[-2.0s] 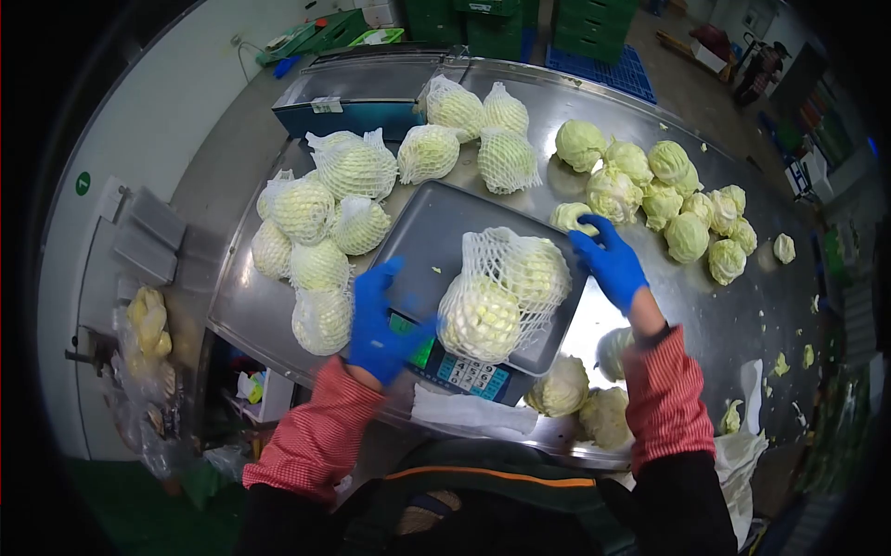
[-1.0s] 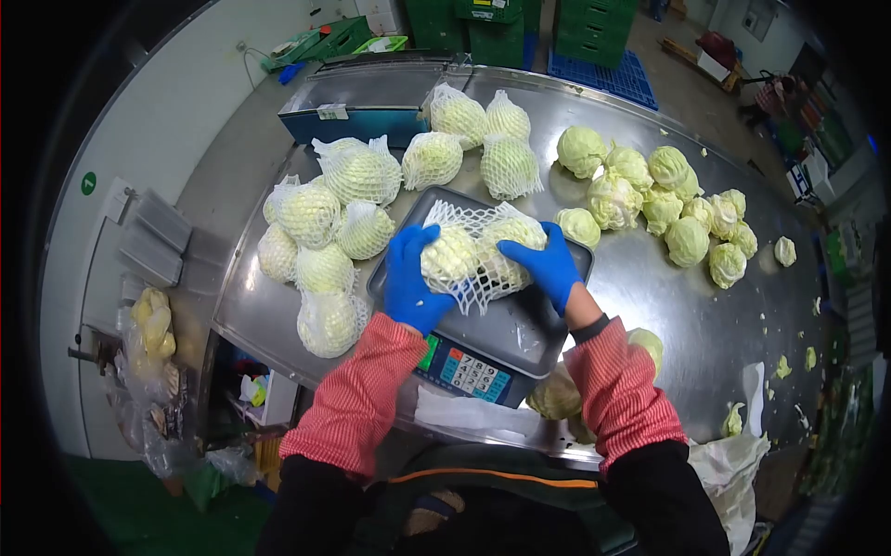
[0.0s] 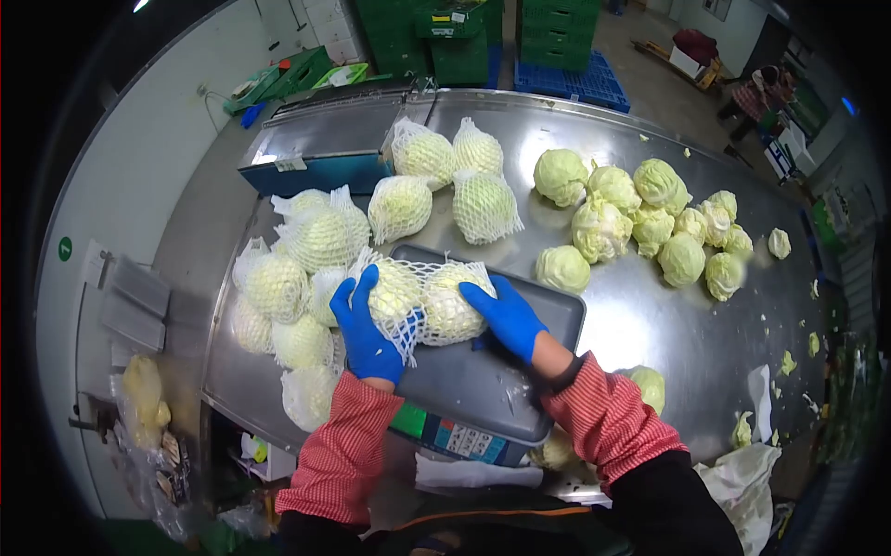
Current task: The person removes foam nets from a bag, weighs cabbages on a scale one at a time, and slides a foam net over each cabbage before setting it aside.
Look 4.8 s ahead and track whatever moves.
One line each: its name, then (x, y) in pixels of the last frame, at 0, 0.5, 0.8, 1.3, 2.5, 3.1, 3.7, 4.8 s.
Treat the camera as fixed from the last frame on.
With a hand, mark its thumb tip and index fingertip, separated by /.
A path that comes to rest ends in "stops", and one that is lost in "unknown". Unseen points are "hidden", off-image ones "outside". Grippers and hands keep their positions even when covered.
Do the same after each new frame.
pair of cabbages in foam net: (422, 300) (446, 164) (456, 166) stops
pale green cabbage: (561, 177) (561, 177) (561, 177) (539, 193) (444, 301) stops
white foam net sleeve: (760, 402) (760, 402) (760, 402) (760, 402) (760, 402) (691, 429) (560, 456) (455, 266)
left hand: (406, 312)/(374, 275) (447, 192)/(422, 151) (446, 196)/(420, 148) (522, 189)/(517, 204) (553, 424)/(532, 370) (679, 410)/(676, 380) (624, 438)/(636, 441) (378, 262)/(407, 266)
right hand: (467, 285)/(474, 284) (483, 142)/(501, 138) (509, 149)/(528, 143) (522, 169)/(545, 151) (762, 384)/(777, 378) (737, 371)/(736, 362) (651, 429)/(654, 425) (485, 252)/(478, 239)

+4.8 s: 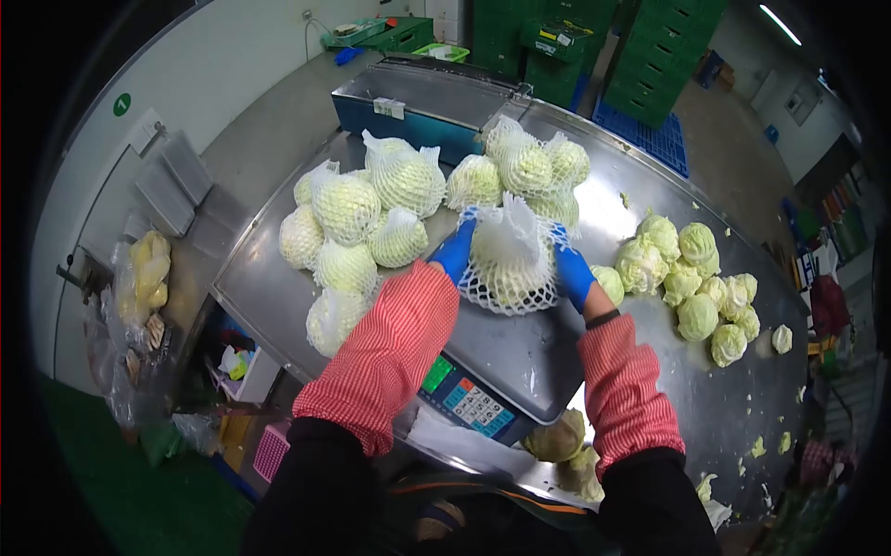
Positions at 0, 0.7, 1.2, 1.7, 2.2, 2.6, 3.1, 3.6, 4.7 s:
pale green cabbage: (510, 264) (509, 369) (334, 372) (320, 363) (292, 329) (278, 340) (273, 336) (279, 282) (285, 289)
large ragged cabbage: (640, 265) (640, 265) (640, 265) (640, 265) (640, 265) (640, 265) (640, 265) (640, 265) (599, 299)
white foam net sleeve: (510, 253) (517, 357) (332, 367) (327, 353) (295, 321) (282, 333) (276, 334) (281, 280) (285, 290)
left hand: (467, 217)/(483, 232) (466, 326)/(483, 322) (300, 349)/(332, 332) (295, 341)/(323, 318) (334, 355)/(320, 322) (315, 343)/(293, 312) (310, 343)/(291, 316) (253, 282)/(251, 286) (593, 278)/(600, 268)
right hand: (556, 244)/(549, 233) (551, 345)/(520, 336) (364, 328)/(365, 337) (365, 297)/(350, 298) (328, 344)/(321, 348) (333, 319)/(331, 322) (335, 340)/(335, 350) (555, 312)/(553, 313) (625, 343)/(662, 301)

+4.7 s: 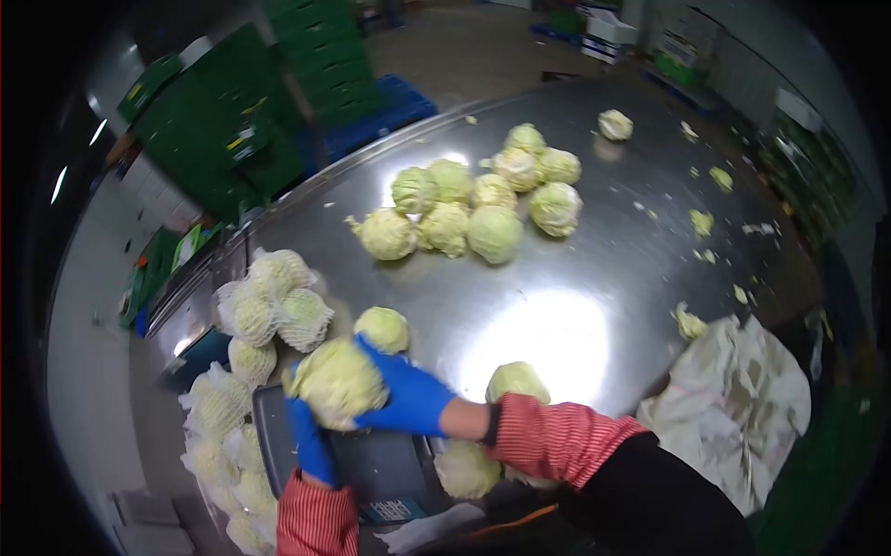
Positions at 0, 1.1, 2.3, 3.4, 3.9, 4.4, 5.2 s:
large ragged cabbage: (338, 384) (326, 400) (326, 400) (326, 400) (416, 532) (237, 526) (234, 518)
white foam net sleeve: hidden hidden (434, 541) (340, 384) (413, 520) (243, 519) (233, 518)
white woven bag: (731, 406) (764, 461) (695, 438) stops
left hand: (301, 392)/(312, 366) (636, 481)/(650, 452) (393, 487)/(416, 476) (277, 396)/(311, 383) (338, 500)/(350, 494) (227, 545)/(224, 523) (294, 480)/(264, 460)
right hand: (362, 416)/(369, 335) (729, 428)/(729, 421) (398, 497)/(403, 492) (346, 353)/(344, 350) (397, 492)/(385, 495) (260, 543)/(269, 533) (518, 386)/(528, 349)

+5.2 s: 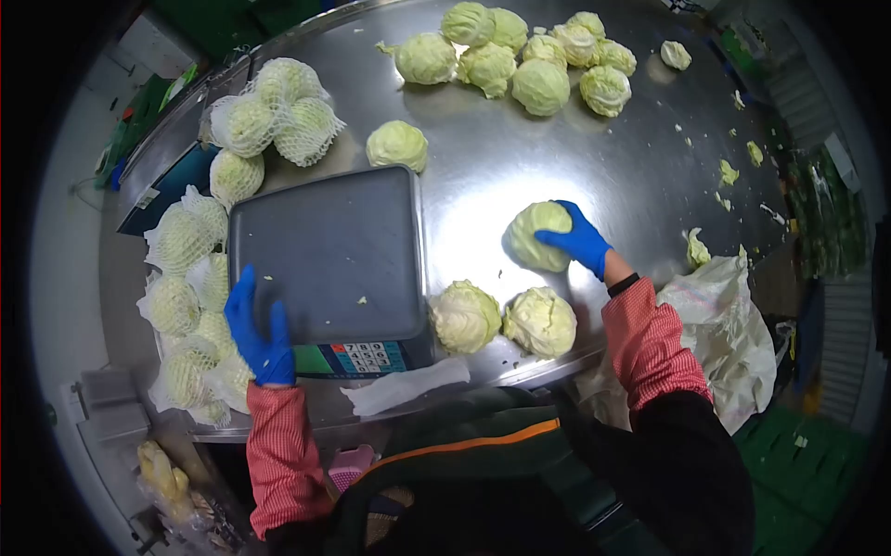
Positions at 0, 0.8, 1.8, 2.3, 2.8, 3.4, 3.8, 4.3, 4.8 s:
white foam net sleeve: (405, 388) (405, 388) (405, 388) (482, 368) (608, 303) (683, 272) (672, 215) (629, 101) (629, 101)
whitish cabbage: (540, 322) (557, 297) (387, 256) (387, 256) (387, 256) (387, 256) (387, 256) (563, 221) (615, 265)
round green cabbage: (540, 236) (620, 195) stops
smooth green cabbage: (540, 86) (540, 86) (540, 86) (540, 86) (540, 86) (540, 86) (546, 86) (547, 84) (602, 164)
digital scale with grey tray: (329, 267) (329, 267) (329, 267) (374, 260) (348, 263) (490, 230) (565, 199) stops
left hand: (264, 306)/(232, 278) (264, 260)/(231, 258) (242, 325)/(236, 304) (278, 267)/(269, 243) (267, 261)/(281, 260) (417, 219)/(402, 234) (610, 205)/(564, 120) (607, 193)/(572, 144) (705, 190)/(710, 198)
right hand: (541, 235)/(554, 204) (565, 310)/(579, 264) (465, 388)/(490, 376) (542, 352)/(548, 340) (662, 308)/(662, 304) (710, 249)/(717, 246) (583, 90)/(602, 53) (567, 61)/(556, 62) (657, 185)/(661, 135)

